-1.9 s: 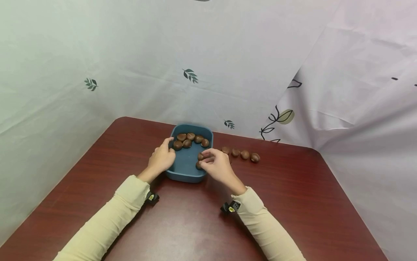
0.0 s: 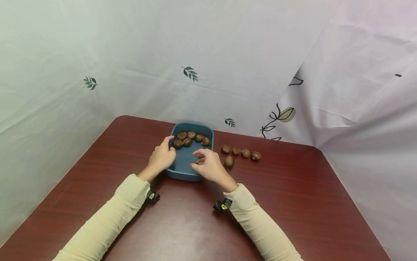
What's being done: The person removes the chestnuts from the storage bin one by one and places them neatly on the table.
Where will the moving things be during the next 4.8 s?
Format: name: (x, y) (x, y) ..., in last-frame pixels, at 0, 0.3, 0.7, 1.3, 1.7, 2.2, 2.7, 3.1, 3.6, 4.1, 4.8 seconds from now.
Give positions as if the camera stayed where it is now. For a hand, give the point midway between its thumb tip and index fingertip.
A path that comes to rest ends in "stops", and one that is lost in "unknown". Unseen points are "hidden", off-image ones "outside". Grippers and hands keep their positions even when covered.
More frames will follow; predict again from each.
right hand: (188, 161) (186, 161) (184, 161) (185, 161) (185, 160) (185, 160) (185, 160) (185, 160) (186, 161) (185, 160) (174, 149)

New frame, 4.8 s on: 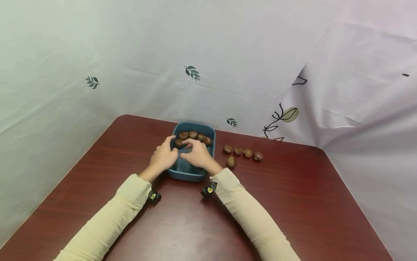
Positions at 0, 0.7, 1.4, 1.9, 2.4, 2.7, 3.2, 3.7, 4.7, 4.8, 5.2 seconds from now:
brown chestnut: (179, 144) (179, 144) (179, 143) (179, 143) (180, 150) (181, 149) (185, 144) (202, 144) (236, 154) (238, 157) (241, 160)
right hand: (176, 149) (174, 146) (175, 147) (175, 147) (171, 153) (169, 152) (178, 144) (197, 144) (233, 154) (236, 156) (239, 160)

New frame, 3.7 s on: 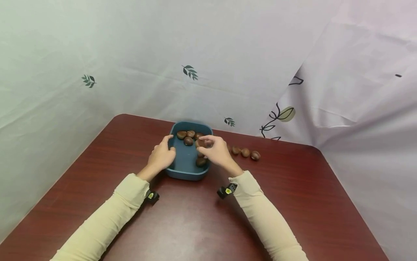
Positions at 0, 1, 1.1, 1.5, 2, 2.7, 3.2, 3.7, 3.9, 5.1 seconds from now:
brown chestnut: (200, 144) (234, 153) (236, 156) (238, 159) (237, 162) stops
brown chestnut: (201, 162) (201, 162) (201, 162) (201, 162) (201, 162) (201, 162) (201, 162) (201, 162) (199, 161) (188, 159)
right hand: (195, 144) (231, 153) (234, 155) (237, 159) (235, 162) (237, 158) (212, 152) (194, 150) (188, 152) (180, 162)

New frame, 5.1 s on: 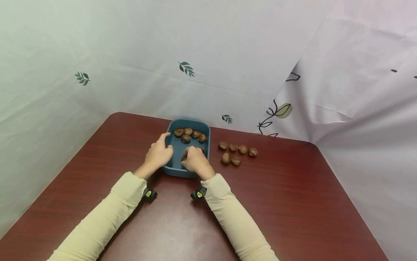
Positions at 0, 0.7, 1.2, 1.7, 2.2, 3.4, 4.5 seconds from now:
brown chestnut: (185, 157) (182, 159) (183, 155) (195, 149) (222, 148) (247, 164) hidden
right hand: (177, 160) (174, 163) (174, 157) (187, 151) (214, 148) (244, 165) (224, 152)

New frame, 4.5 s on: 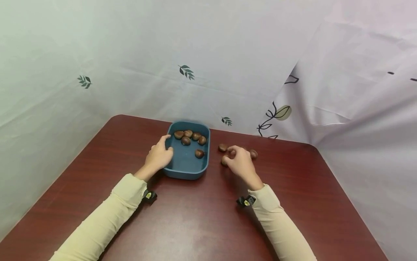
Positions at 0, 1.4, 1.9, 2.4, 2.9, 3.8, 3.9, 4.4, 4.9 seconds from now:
brown chestnut: (199, 154) hidden (185, 153) (184, 155) (186, 151) (229, 151) (234, 153) (254, 156) (258, 161)
right hand: (224, 154) (184, 152) (178, 154) (176, 158) (177, 152) (224, 152) (230, 153) (251, 157) (256, 162)

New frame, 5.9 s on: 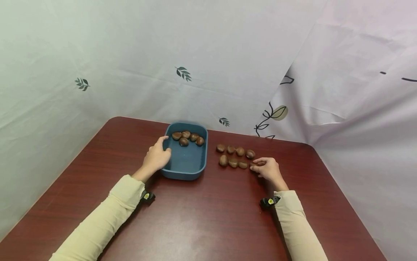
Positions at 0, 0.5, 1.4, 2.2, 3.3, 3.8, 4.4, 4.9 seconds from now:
right hand: (250, 167) (250, 166) (208, 143) (187, 142) (176, 141) (175, 145) (174, 147) (173, 149)

